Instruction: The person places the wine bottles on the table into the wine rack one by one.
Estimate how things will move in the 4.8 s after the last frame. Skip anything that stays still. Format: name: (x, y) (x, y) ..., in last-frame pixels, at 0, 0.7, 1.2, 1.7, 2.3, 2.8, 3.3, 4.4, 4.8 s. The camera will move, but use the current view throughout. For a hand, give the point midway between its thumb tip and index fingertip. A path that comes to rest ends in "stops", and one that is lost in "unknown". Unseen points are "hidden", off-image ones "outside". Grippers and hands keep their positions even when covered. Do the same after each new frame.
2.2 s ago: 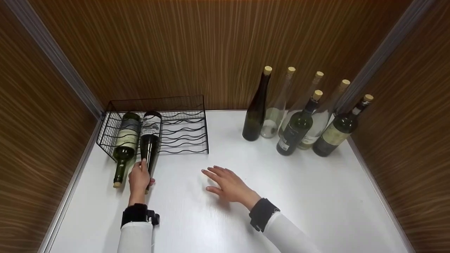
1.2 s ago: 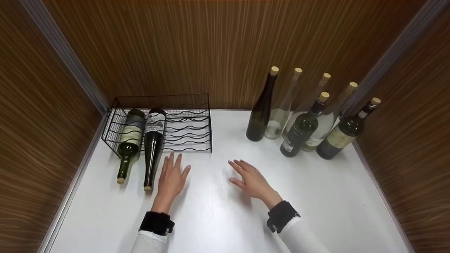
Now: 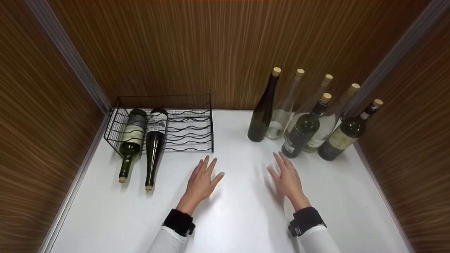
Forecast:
green wine bottle with cream and blue label: (303, 130) (303, 130) (304, 130) (304, 129) (303, 133) (300, 136) (292, 138) (270, 154) (262, 157)
left hand: (224, 164) (234, 165) (241, 165) unknown
right hand: (275, 158) (302, 147) (306, 138) (307, 132) (304, 134) (302, 137) (293, 139) (273, 154) (266, 155)

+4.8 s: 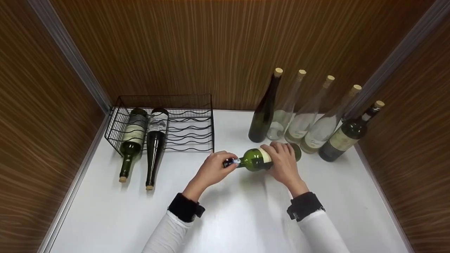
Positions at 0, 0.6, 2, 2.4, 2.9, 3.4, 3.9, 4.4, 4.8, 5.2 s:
green wine bottle with cream and blue label: (264, 158) (260, 160) (247, 164) (237, 165) (224, 164) (209, 165) (190, 167) (175, 161) (175, 154) (177, 152)
left hand: (242, 160) (243, 166) (232, 175) (224, 175) (211, 175) (194, 176) (173, 181) (160, 178) (161, 173) (167, 170)
right hand: (267, 155) (260, 158) (251, 163) (252, 159) (255, 157) (249, 161) (247, 162) stops

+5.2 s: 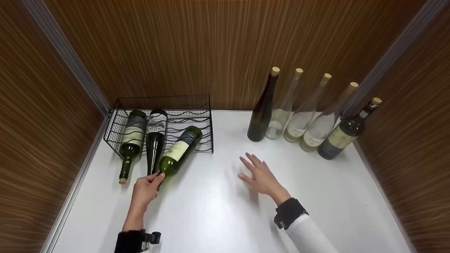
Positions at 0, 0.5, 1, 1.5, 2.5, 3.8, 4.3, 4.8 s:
green wine bottle with cream and blue label: (176, 153) (178, 149) (176, 147) (175, 145) (176, 140) stops
left hand: (167, 171) (172, 169) (173, 167) (174, 165) (179, 160) (180, 156) stops

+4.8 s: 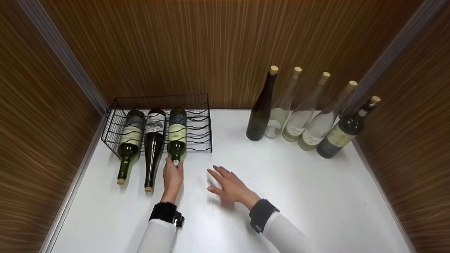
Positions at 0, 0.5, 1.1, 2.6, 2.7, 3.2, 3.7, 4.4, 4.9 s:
left hand: (180, 157) (183, 156) (202, 158) (231, 164) (232, 164) (236, 164) stops

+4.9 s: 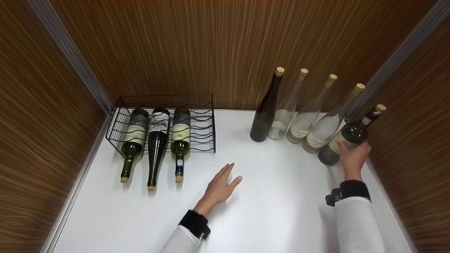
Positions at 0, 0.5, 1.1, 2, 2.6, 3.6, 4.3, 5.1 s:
green wine bottle with cream and grey label: (349, 138) (341, 145) (338, 146) (310, 146) (291, 150) (268, 170) (258, 175) (252, 175)
right hand: (354, 138) (348, 143) (335, 149) (313, 150) (299, 155) (280, 169) (269, 172) (262, 171)

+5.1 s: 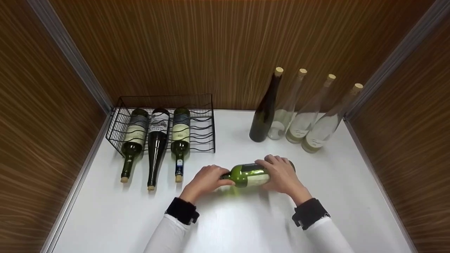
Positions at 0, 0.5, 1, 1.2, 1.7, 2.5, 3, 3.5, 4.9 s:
green wine bottle with cream and grey label: (252, 174) (244, 171) (233, 166) (226, 165) (209, 168) (198, 170) (187, 171) (185, 165) (195, 157)
left hand: (236, 181) (228, 181) (216, 177) (210, 176) (194, 176) (186, 184) (175, 184) (175, 179) (194, 179)
right hand: (262, 171) (258, 166) (273, 156) (273, 157) (271, 158) (266, 159) unknown

